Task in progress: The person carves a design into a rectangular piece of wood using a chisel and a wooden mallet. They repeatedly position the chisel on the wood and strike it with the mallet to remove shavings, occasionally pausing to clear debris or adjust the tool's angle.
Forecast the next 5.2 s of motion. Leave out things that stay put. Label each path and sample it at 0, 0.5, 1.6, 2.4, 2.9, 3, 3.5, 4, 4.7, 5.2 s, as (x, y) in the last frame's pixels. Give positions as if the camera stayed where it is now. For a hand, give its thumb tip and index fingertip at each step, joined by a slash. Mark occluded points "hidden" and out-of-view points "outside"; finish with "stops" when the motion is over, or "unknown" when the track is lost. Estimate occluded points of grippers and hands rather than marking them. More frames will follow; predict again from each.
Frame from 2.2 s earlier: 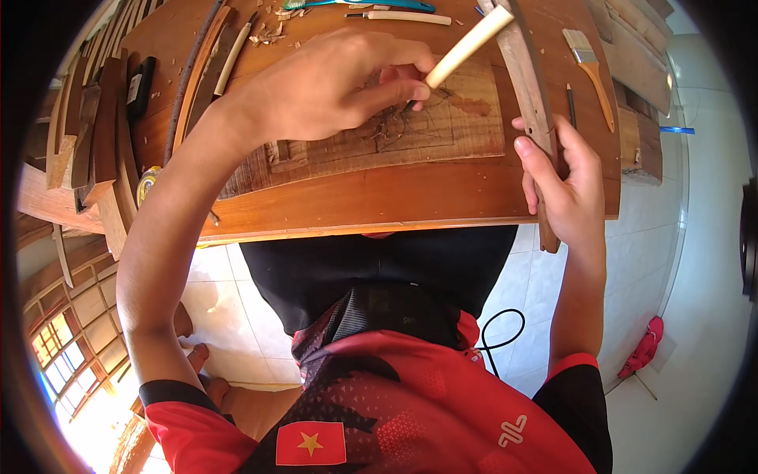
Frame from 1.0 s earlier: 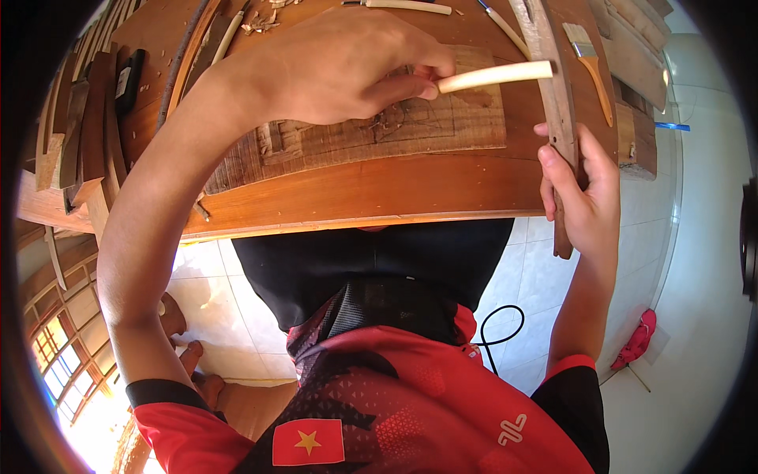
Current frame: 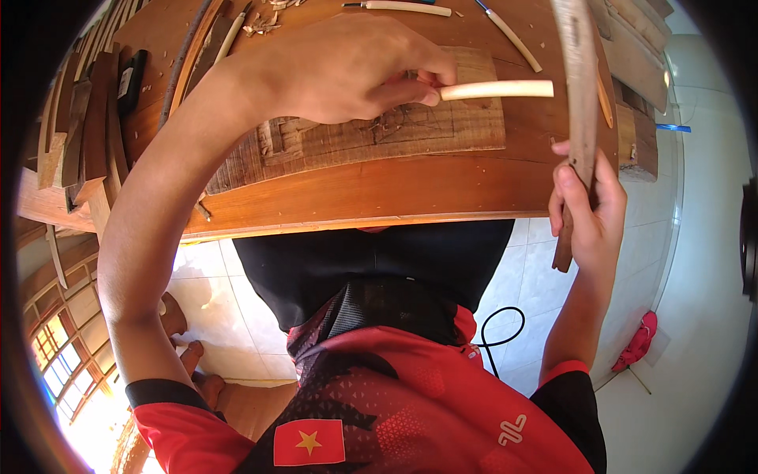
chisel with pale wooden handle: (486, 90) (479, 114) (441, 88) (447, 38) (469, 56) (471, 68) (480, 92) (481, 105) (480, 115) (479, 104)
long flat wooden mallet stick: (583, 118) (565, 166) (540, 143) (539, 144) (538, 140) (538, 142) (557, 140) (583, 151) (593, 155) (573, 145)
left hand: (435, 93)/(438, 84) (426, 104)/(432, 93) (369, 108)/(375, 94) (384, 72)/(395, 65) (421, 90)/(423, 75) (420, 91)/(422, 76) (420, 97)/(429, 85) (433, 102)/(442, 92) (434, 107)/(438, 96) (431, 100)/(437, 94)
right hand: (557, 167)/(551, 150) (521, 225)/(515, 210) (515, 204)/(509, 193) (520, 202)/(511, 190) (522, 199)/(511, 187) (521, 202)/(512, 187) (544, 205)/(527, 191) (567, 204)/(537, 193) (570, 195)/(539, 187) (572, 189)/(536, 182)

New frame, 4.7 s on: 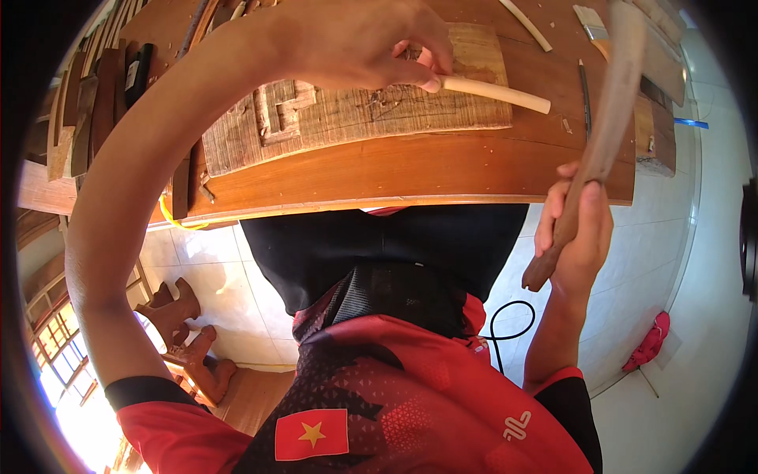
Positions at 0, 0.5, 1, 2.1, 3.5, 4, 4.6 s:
chisel with pale wooden handle: (483, 90) (481, 79) (481, 66) hidden (319, 50) (323, 57) (293, 64)
long flat wooden mallet stick: (608, 136) (586, 125) (575, 120) (569, 139) (544, 47) (486, 12) (380, 56)
left hand: (433, 83)/(438, 72) (429, 76)/(437, 70) (434, 78)/(439, 74) outside (375, 68)/(357, 66) (378, 74)/(359, 66) (372, 82)/(351, 72)
right hand: (583, 179)/(550, 170) (586, 172)/(548, 165) (575, 171)/(537, 164) (560, 188)/(531, 183) (534, 94)/(526, 69) (503, 87)/(515, 12) (475, 115)/(472, 28)

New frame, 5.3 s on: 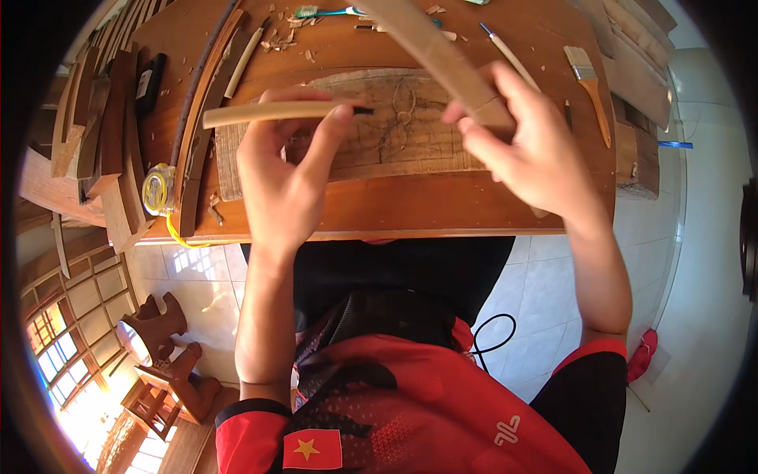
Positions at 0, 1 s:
chisel with pale wooden handle: (284, 110) (259, 148)
long flat wooden mallet stick: (456, 73) (418, 68)
left hand: (341, 109)/(329, 101) (310, 144)/(298, 135)
right hand: (460, 124)/(471, 101) (423, 121)/(449, 96)

